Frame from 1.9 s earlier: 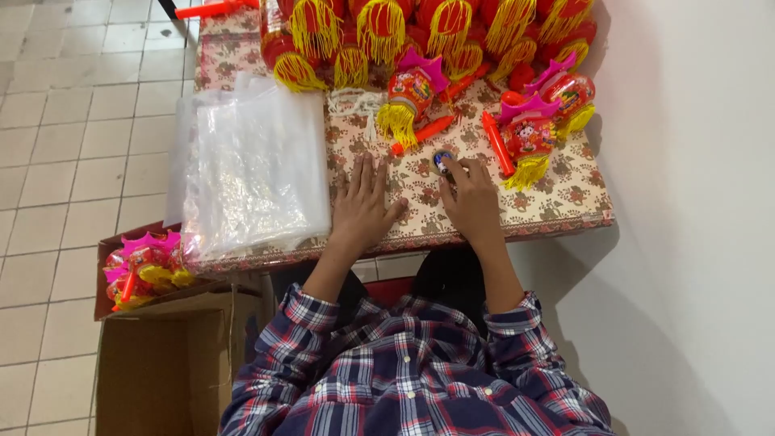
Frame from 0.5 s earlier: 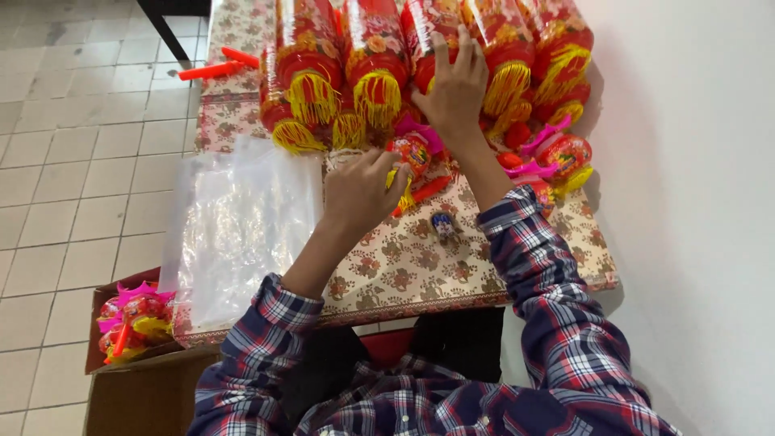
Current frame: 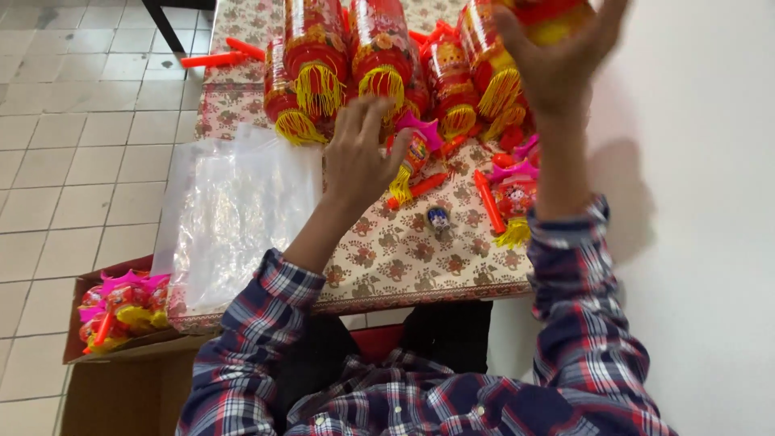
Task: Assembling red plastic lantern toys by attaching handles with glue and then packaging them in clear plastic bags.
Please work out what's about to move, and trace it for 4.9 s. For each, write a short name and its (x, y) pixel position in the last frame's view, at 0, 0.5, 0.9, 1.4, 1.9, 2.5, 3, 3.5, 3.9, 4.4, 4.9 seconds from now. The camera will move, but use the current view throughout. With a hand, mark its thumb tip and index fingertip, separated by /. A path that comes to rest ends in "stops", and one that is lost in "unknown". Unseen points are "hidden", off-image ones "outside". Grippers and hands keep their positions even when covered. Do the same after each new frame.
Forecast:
large red lantern with yellow tassel: (488, 67) (583, 113) (474, 168) (357, 178) (356, 192) (397, 210) (383, 211) (383, 214) (375, 217) (371, 220) (367, 217)
red plastic handle tube: hidden (387, 147) (255, 214) (247, 231) (283, 261) (315, 236) (313, 225) (324, 221) (330, 222) (326, 222) (322, 240)
red handle cap on a wire: hidden hidden (274, 192) (258, 207) (319, 243) (339, 231) (351, 221) (361, 213) (357, 216) (351, 215) (343, 233)
left hand: (409, 130)/(392, 105) (404, 151)/(396, 157) (272, 215)/(254, 202) (245, 245)/(248, 227) (289, 271)/(286, 249) (319, 241)/(316, 226) (332, 229)/(328, 209) (352, 229)/(344, 207) (348, 230)/(334, 206) (346, 234)/(329, 213) (321, 227)/(328, 263)

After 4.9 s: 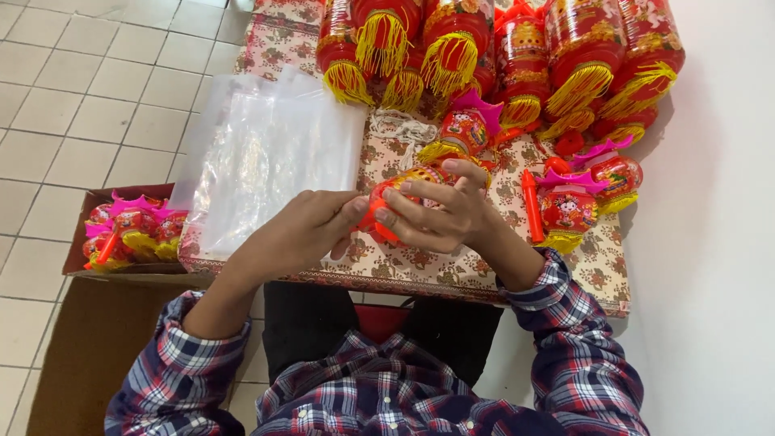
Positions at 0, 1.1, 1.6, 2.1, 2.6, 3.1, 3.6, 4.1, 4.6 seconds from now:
large red lantern with yellow tassel: (414, 197) (402, 173) (425, 167) (398, 172) (412, 167) stops
red plastic handle tube: (362, 212) (361, 193) (332, 195) (337, 194) (397, 215) (460, 223) (444, 248) (442, 260) (384, 272)
red handle cap on a wire: (380, 208) (382, 188) (425, 54) (316, 177) stops
blue and white battery: (487, 216) (487, 216) (487, 216) (487, 216) (487, 216) (481, 210) (529, 229) (492, 274) hidden
left hand: (366, 198)/(363, 238) (367, 205)/(357, 187) (332, 199)/(352, 192) (341, 205)/(354, 176) (385, 218)/(419, 200) (471, 237)/(484, 202) (448, 267)/(466, 225) (452, 278)/(465, 247) (385, 264)/(383, 286)
right hand: (380, 200)/(382, 215) (381, 202)/(379, 182) (415, 66)/(434, 42) (405, 145)/(404, 107) (476, 219)/(489, 197) (470, 222)/(475, 214) (532, 235)/(557, 221) (481, 279)/(494, 284) (451, 260)/(444, 246)

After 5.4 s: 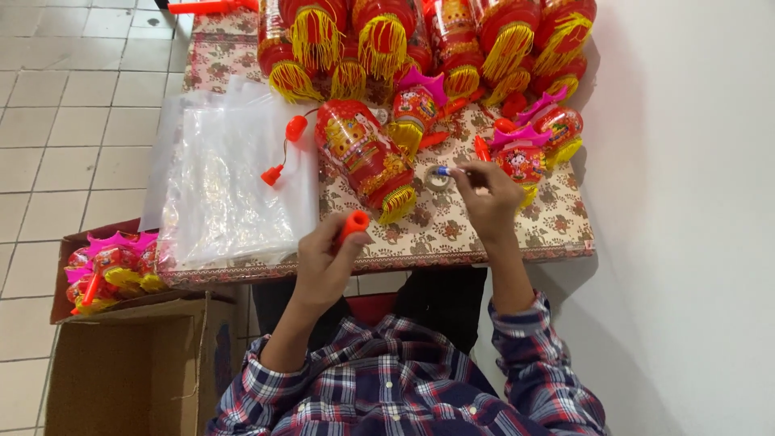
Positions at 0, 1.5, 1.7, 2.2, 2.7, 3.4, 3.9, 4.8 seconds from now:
large red lantern with yellow tassel: (364, 156) (364, 156) (364, 156) (396, 181) (366, 167) (366, 198) (383, 223) (362, 220)
red plastic handle tube: (351, 229) (188, 291) (203, 253) (261, 219) (295, 225) (280, 222) (300, 235) (306, 225)
red handle cap on a wire: (271, 174) (282, 179) (279, 175) (304, 190) (307, 220) (319, 204) (325, 223) (332, 214)
blue and white battery: (447, 172) (163, 275) (198, 241) (274, 196) hidden hidden hidden hidden
left hand: (366, 235)/(371, 227) (153, 273)/(209, 263) (207, 257)/(213, 224) (264, 218)/(269, 192) (291, 241)/(303, 224) (312, 236)/(303, 203) (313, 249)/(315, 210) (313, 242)/(302, 204)
right hand: (450, 175)/(460, 171) (300, 186)/(281, 178) (282, 188)/(269, 172) (295, 217)/(277, 183) (304, 235)/(288, 217) (321, 218)/(309, 199) (323, 230)/(318, 221) (322, 238)/(314, 212)

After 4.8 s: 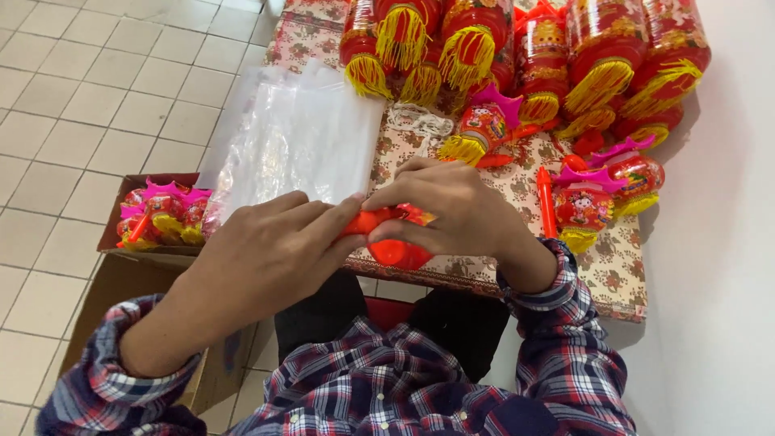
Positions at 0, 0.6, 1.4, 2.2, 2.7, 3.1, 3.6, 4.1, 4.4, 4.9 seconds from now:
large red lantern with yellow tassel: (409, 230) (417, 218) (426, 213) (440, 220) (448, 219) (451, 222) (450, 222) (454, 227) (447, 220) (440, 208)
red plastic handle tube: (357, 224) (365, 181) (372, 163) (376, 189) (380, 190) (374, 183) (370, 178) (380, 161) (394, 164) (346, 145)
red handle cap on a wire: (383, 218) (394, 177) (414, 159) (414, 190) (417, 185) (424, 179) (415, 166) (412, 157) (415, 158) (378, 135)
left hand: (360, 242)/(358, 202) (361, 214)/(372, 163) (366, 183)/(372, 138) (387, 197)/(370, 176) (396, 197)/(375, 174) (393, 201)/(367, 175) (389, 207)/(362, 175) (395, 176)/(376, 131) (404, 168)/(374, 146) (358, 162)/(353, 125)
right hand: (369, 240)/(368, 213) (382, 198)/(387, 171) (403, 179)/(411, 149) (411, 202)/(410, 176) (420, 188)/(411, 171) (406, 195)/(406, 164) (414, 174)/(406, 162) (414, 157)/(394, 146) (409, 167)/(411, 149) (446, 265)/(415, 165)

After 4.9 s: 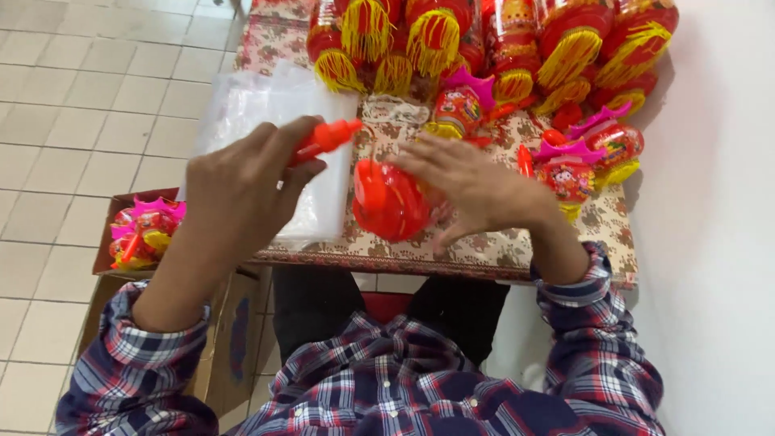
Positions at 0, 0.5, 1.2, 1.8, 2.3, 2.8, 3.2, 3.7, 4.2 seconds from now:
large red lantern with yellow tassel: (400, 197) (434, 147) (433, 158) (463, 189) (421, 198) (385, 164) (372, 168) stops
red plastic handle tube: (310, 144) (279, 118) (308, 142) (306, 166) (252, 201) (287, 254) (373, 248) (375, 255) (381, 261)
red handle cap on a wire: (341, 131) (283, 72) (303, 104) (302, 129) (261, 183) (321, 237) (392, 248) (400, 256) (402, 262)
left hand: (324, 160)/(315, 123) (291, 141)/(304, 102) (300, 141)/(336, 144) (303, 170)/(334, 171) (257, 207)/(265, 209) (303, 265)/(294, 234) (364, 256)/(369, 239) (377, 266)/(383, 235) (385, 280)/(387, 246)
right hand: (427, 254)/(387, 157) (468, 143)/(458, 84) (454, 180)/(482, 88) (463, 209)/(500, 121) (407, 228)/(409, 174) (443, 171)/(375, 163) (381, 272)/(377, 231) (391, 264)/(397, 238) (395, 268)/(406, 248)

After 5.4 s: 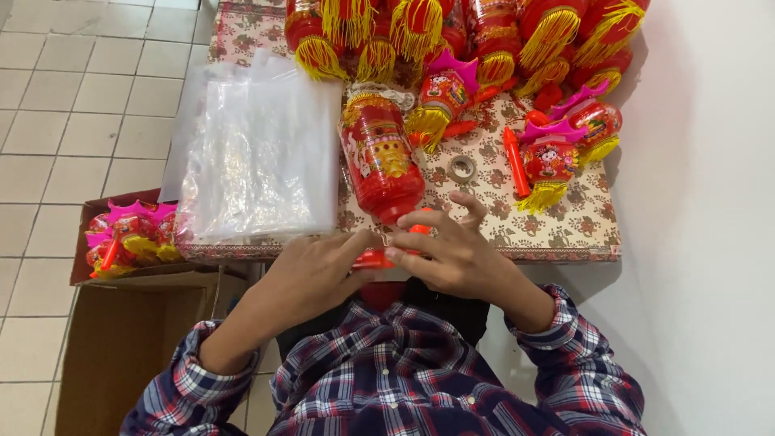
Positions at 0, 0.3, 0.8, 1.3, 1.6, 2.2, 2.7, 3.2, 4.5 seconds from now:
red plastic handle tube: (368, 258) (378, 257) (289, 232) (334, 255) (389, 260) (329, 214) (242, 233) (352, 222) (194, 219)
red handle cap on a wire: (394, 257) (391, 258) (422, 241) (440, 220) (449, 208) stops
blue and white battery: hidden hidden (288, 202) (353, 244) (413, 256) (459, 228) (478, 170) (463, 166) (463, 166)
left hand: (382, 278)/(380, 247) (378, 259)/(379, 251) (283, 214)/(319, 216) (351, 267)/(353, 234) (399, 272)/(399, 244) (336, 229)/(332, 209) (240, 235)/(221, 205) (361, 235)/(356, 209) (182, 229)/(170, 194)
right hand: (390, 258)/(393, 259) (388, 262)/(395, 257) (419, 246)/(408, 230) (397, 235)/(393, 214) (404, 272)/(404, 241) (465, 232)/(471, 226) (481, 176)/(489, 172) (461, 193)/(463, 190) (459, 180)/(465, 165)

